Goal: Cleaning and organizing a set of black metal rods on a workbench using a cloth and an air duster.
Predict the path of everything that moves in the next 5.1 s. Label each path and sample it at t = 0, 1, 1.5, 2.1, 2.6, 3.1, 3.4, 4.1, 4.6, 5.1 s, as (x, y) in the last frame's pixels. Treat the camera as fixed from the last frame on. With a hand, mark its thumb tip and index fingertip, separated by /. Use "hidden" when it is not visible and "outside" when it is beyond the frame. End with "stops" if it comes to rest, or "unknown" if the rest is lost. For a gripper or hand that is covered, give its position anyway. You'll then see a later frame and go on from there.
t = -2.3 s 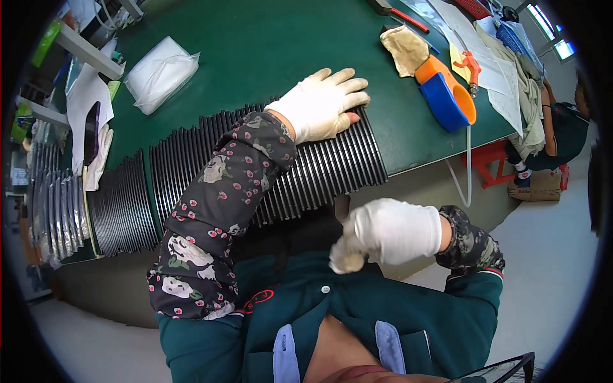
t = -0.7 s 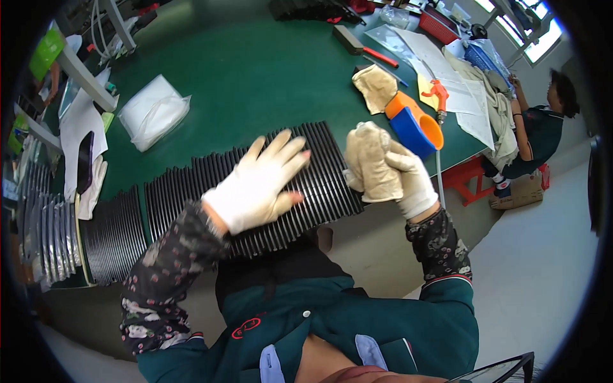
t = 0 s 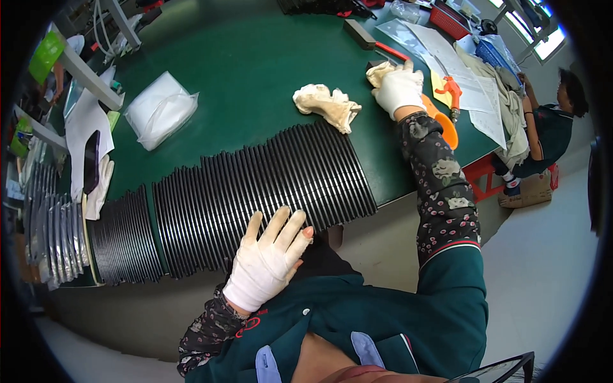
folded stained beige cloth: (379, 74) (247, 164) (221, 232) (192, 241) (175, 234) (167, 214) (176, 230) (201, 262) (179, 263) (188, 291)
row of black metal rods: (263, 191) (263, 191) (263, 191) (263, 191) (263, 191) (263, 191) (263, 191) (250, 191) (252, 187) (255, 192)
left hand: (295, 265)/(306, 231) (309, 268)/(313, 256) (304, 282)/(303, 277) (200, 283)/(185, 264) (195, 278)/(190, 269) (196, 277)/(190, 270) (198, 281)/(190, 273) (196, 187)/(200, 158) stops
right hand: (383, 82)/(393, 71) (270, 218)/(239, 168) (257, 273)/(212, 239) (223, 276)/(184, 248) (205, 258)/(165, 227) (191, 254)/(163, 217) (203, 262)/(168, 235) (236, 279)/(198, 255) (210, 275)/(173, 254) (209, 302)/(189, 297)

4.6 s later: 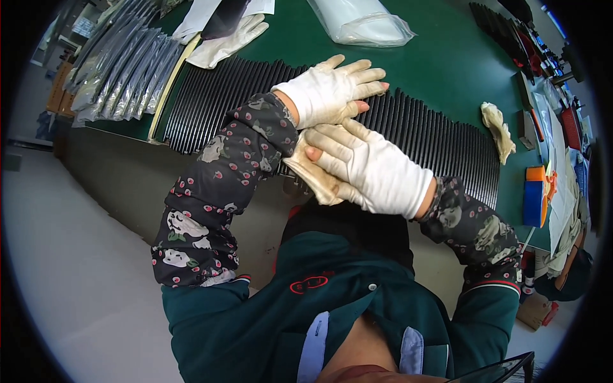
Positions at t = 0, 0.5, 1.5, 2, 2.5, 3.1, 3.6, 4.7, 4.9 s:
folded stained beige cloth: (314, 170) (309, 208) (344, 168) (436, 133) (354, 185) (307, 187) (363, 181) (388, 186) (354, 269)
row of black metal rods: (400, 144) (401, 150) (401, 150) (403, 157) (408, 158) (405, 157) (409, 158) (422, 159) (421, 165)
left hand: (360, 104)/(384, 85) (360, 106)/(384, 85) (352, 108)/(384, 92) (375, 111)/(408, 88) (388, 124)/(417, 107) (388, 125)/(415, 106) (382, 123)/(417, 106) (406, 132)/(439, 118) (410, 135)/(440, 118)
right hand: (334, 202)/(310, 157) (320, 231)/(300, 214) (377, 198)/(348, 180) (452, 161)/(441, 134) (374, 214)/(354, 197) (326, 224)/(319, 202) (377, 218)/(362, 199) (397, 226)/(386, 210) (370, 262)/(351, 250)

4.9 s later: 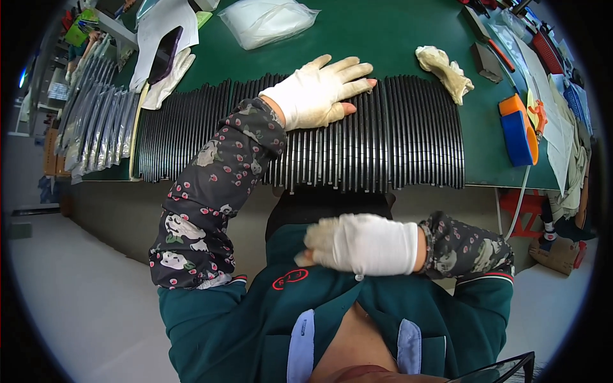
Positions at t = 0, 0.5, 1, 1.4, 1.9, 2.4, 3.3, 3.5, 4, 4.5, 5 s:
crumpled cream cloth: (445, 73) (445, 73) (445, 73) (445, 73) (445, 73) (445, 73) (445, 73) (445, 73) (442, 68) (452, 53) (452, 53)
folded stained beige cloth: (308, 253) (450, 122) (350, 240) (336, 238) (327, 194) (435, 144) (440, 129) (435, 123) (503, 105) (503, 128) (450, 127)
row of black metal rods: (354, 134) (358, 146) (356, 137) (358, 138) (355, 136) (360, 142) (396, 148) (396, 148) (396, 148) (332, 116) (389, 142)
left hand: (346, 108)/(372, 81) (392, 140)/(415, 111) (372, 106)/(396, 82) (373, 107)/(398, 83) (370, 105)/(395, 82) (367, 108)/(395, 82) (432, 100)/(432, 91) (430, 85)/(425, 80) (446, 105)/(443, 99) (441, 166)/(462, 140) (427, 119)/(446, 107)
right hand: (326, 244)/(299, 235) (476, 119)/(461, 99) (367, 239)/(349, 229) (357, 243)/(335, 233) (357, 220)/(338, 206) (454, 131)/(437, 114) (460, 138)/(450, 108) (472, 118)/(455, 102) (529, 122)/(523, 101) (523, 136)/(520, 115) (455, 152)/(456, 132)

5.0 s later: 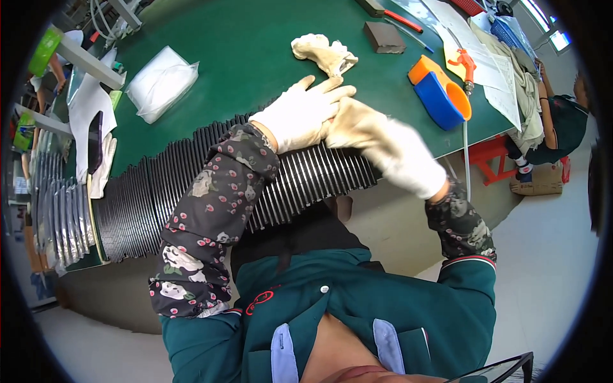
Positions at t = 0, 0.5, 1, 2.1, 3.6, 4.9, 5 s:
folded stained beige cloth: (352, 124) (343, 144) (336, 179) (368, 153) (348, 131) (202, 167) (191, 150)
row of black metal rods: (280, 172) (265, 175) (265, 176) (272, 174) (275, 177) (255, 169) (255, 169)
left hand: (333, 122)/(351, 102) (330, 119)/(349, 102) (324, 114)/(347, 96) (319, 110)/(343, 94) (325, 111)/(348, 92) (149, 288)/(127, 243) (150, 288)/(128, 244)
right hand: (367, 147)/(360, 127) (358, 185)/(333, 153) (356, 209)/(322, 186) (392, 163)/(374, 140) (361, 171)/(336, 140) (239, 193)/(204, 168) (227, 167)/(200, 141)

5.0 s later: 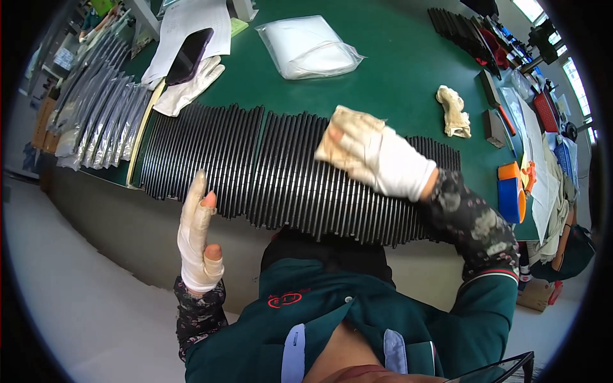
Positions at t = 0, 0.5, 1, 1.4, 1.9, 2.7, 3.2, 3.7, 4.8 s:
folded stained beige cloth: (348, 139) (301, 204) (287, 136) (290, 210) (360, 143) (401, 118) (409, 116) stops
orange air duster gun: (531, 174) (531, 174) (531, 174) (531, 174) (531, 174) (531, 174) (525, 173) (547, 176) (494, 273)
left hand: (216, 254)/(209, 189) (215, 255)/(208, 201) (222, 255)/(216, 200) (226, 257)/(217, 204) (267, 272)/(265, 212) (304, 277)/(314, 229) (327, 263)/(340, 217) (358, 267)/(378, 223) (471, 159)/(472, 151)
right hand: (349, 169)/(338, 131) (313, 247)/(281, 218) (286, 174)/(270, 139) (306, 248)/(274, 222) (352, 200)/(339, 164) (418, 133)/(433, 98) (517, 187)/(518, 198) (535, 204)/(532, 208) (480, 289)/(472, 285)

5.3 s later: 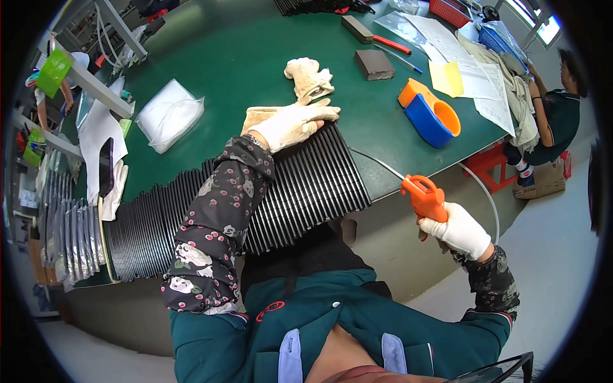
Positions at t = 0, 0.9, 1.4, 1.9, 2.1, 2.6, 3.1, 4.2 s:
orange air duster gun: (425, 198) (411, 175) (421, 185) (429, 233) (429, 250) (432, 257) (447, 261) (405, 268)
left hand: (314, 125)/(334, 118) (317, 127)/(336, 119) (318, 128)/(338, 118) (322, 127)/(336, 117) (321, 127)/(336, 117) (338, 131)/(348, 113) unknown
right hand: (418, 223)/(422, 226) (404, 204)/(410, 206) (412, 211)/(417, 212) (419, 259)/(423, 256) (420, 276)/(424, 269) (424, 280)/(427, 271) (435, 285)/(436, 279) (400, 287)/(405, 276)

